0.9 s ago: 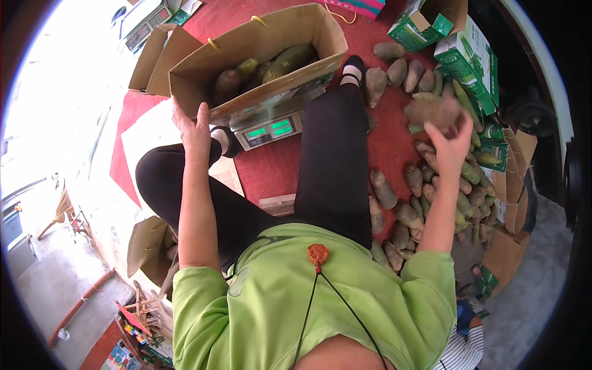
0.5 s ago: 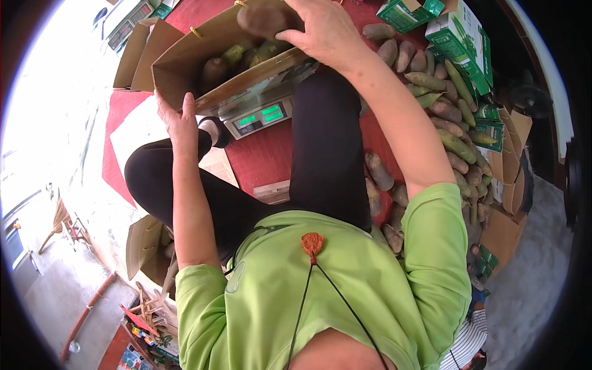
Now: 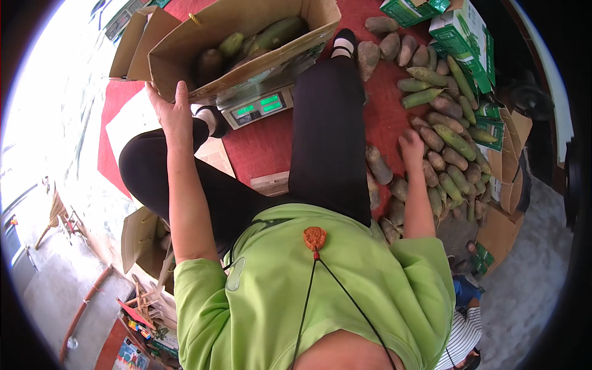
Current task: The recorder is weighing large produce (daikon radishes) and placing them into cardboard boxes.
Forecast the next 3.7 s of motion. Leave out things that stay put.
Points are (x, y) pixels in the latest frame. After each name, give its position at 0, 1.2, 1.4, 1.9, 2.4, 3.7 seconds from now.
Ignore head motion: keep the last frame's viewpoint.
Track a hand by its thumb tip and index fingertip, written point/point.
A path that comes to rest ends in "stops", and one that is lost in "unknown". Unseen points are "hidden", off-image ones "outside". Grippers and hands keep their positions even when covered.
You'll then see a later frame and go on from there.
pinkish-brown radish: (429, 173) (426, 172) (423, 170) (417, 171) (425, 112) (236, 46)
left hand: (183, 81)/(148, 82) (170, 82)/(135, 85) (165, 85)/(137, 86) (176, 82)/(143, 83) (185, 81)/(149, 82) (180, 81)/(147, 84)
right hand: (401, 137)/(405, 131) (419, 178)/(425, 171) (426, 177)/(430, 171) (415, 176)/(425, 168) (416, 118)/(427, 106) (385, 154)/(388, 150)

